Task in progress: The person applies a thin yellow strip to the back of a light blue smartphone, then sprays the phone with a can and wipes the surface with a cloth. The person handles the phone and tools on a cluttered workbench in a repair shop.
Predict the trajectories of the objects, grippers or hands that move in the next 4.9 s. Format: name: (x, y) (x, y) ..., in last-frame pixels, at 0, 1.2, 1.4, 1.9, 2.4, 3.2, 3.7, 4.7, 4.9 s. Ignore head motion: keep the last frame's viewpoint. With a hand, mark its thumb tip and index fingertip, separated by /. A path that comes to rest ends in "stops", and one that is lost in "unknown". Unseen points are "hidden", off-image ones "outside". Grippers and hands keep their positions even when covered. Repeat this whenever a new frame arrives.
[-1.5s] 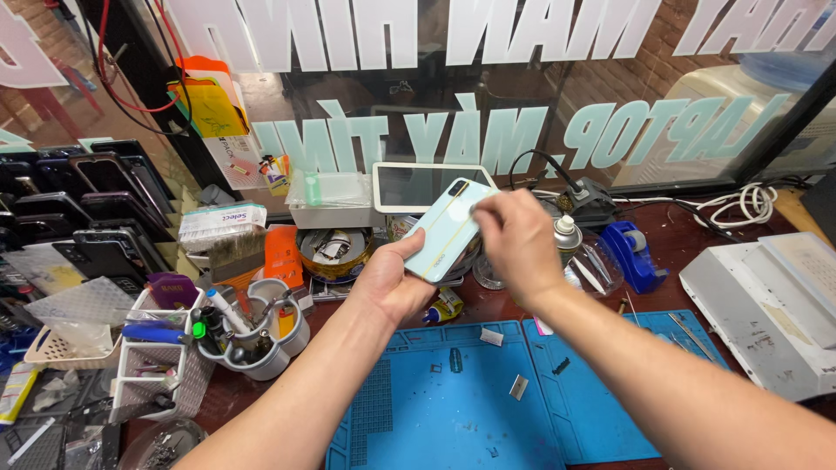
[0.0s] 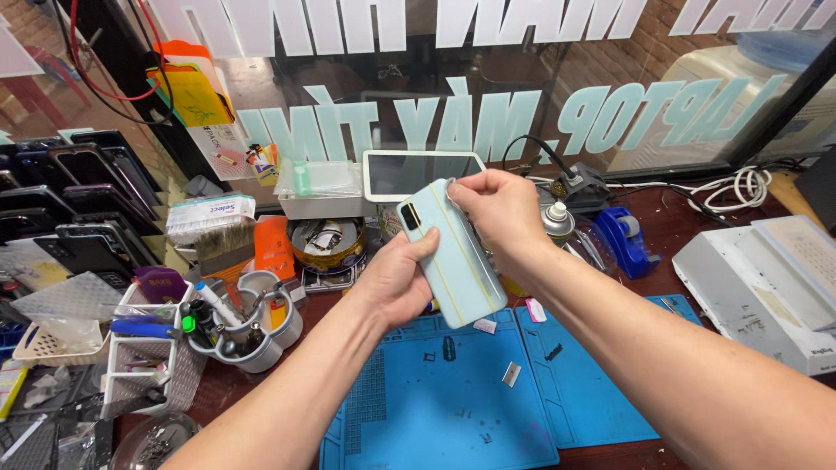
light blue smartphone with yellow bands: (452, 253) (414, 275) (406, 271) (408, 258) (412, 256) (412, 253) (420, 261) stops
small white cleaning cloth: (452, 188) (445, 181) (435, 205) (425, 245) (402, 264) (415, 268) (443, 228) (484, 201) (480, 198)
left hand: (427, 226)/(441, 214) (402, 219)/(447, 241) (406, 210)/(455, 228) (381, 203)/(438, 218) (387, 200)/(438, 210) (394, 200)/(440, 218) (399, 202)/(454, 229) (377, 199)/(450, 221) (372, 198)/(451, 220)
right hand: (446, 196)/(447, 200) (455, 174)/(450, 168) (454, 197)/(446, 195) (435, 240)/(437, 235) (415, 265)/(412, 257) (420, 277)/(419, 267) (446, 234)/(449, 228) (487, 190)/(484, 193) (485, 188)/(482, 192)

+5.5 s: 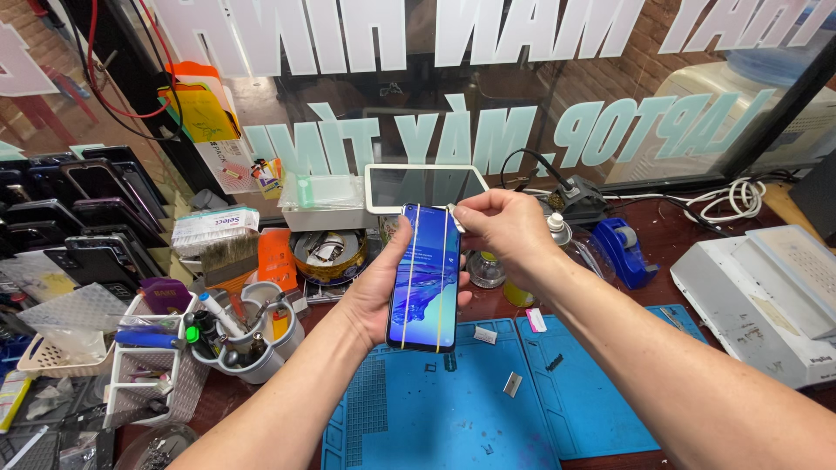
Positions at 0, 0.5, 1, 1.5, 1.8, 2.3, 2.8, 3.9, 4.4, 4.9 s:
light blue smartphone with yellow bands: (426, 277) (399, 259) (389, 260) (410, 276) (416, 282) (410, 279) (416, 284) (408, 249) (399, 257) (442, 273)
small white cleaning cloth: (456, 217) (429, 268) (398, 282) (408, 241) (434, 222) (386, 262) (405, 253) (386, 271) (453, 247) (445, 240)
left hand: (402, 215)/(456, 249) (375, 219)/(395, 226) (383, 223)/(403, 232) (421, 239)/(436, 252) (426, 243)/(444, 256) (422, 240)/(433, 253) (435, 253)/(448, 272) (386, 209)/(424, 223) (375, 224)/(423, 225) (427, 235)/(464, 246)
right hand: (457, 212)/(458, 214) (432, 258)/(440, 260) (415, 269)/(416, 268) (411, 247)/(404, 238) (421, 220)/(416, 213) (397, 262)/(389, 252) (414, 279)/(404, 268) (412, 266)/(411, 256) (445, 253)/(446, 247) (453, 240)/(457, 233)

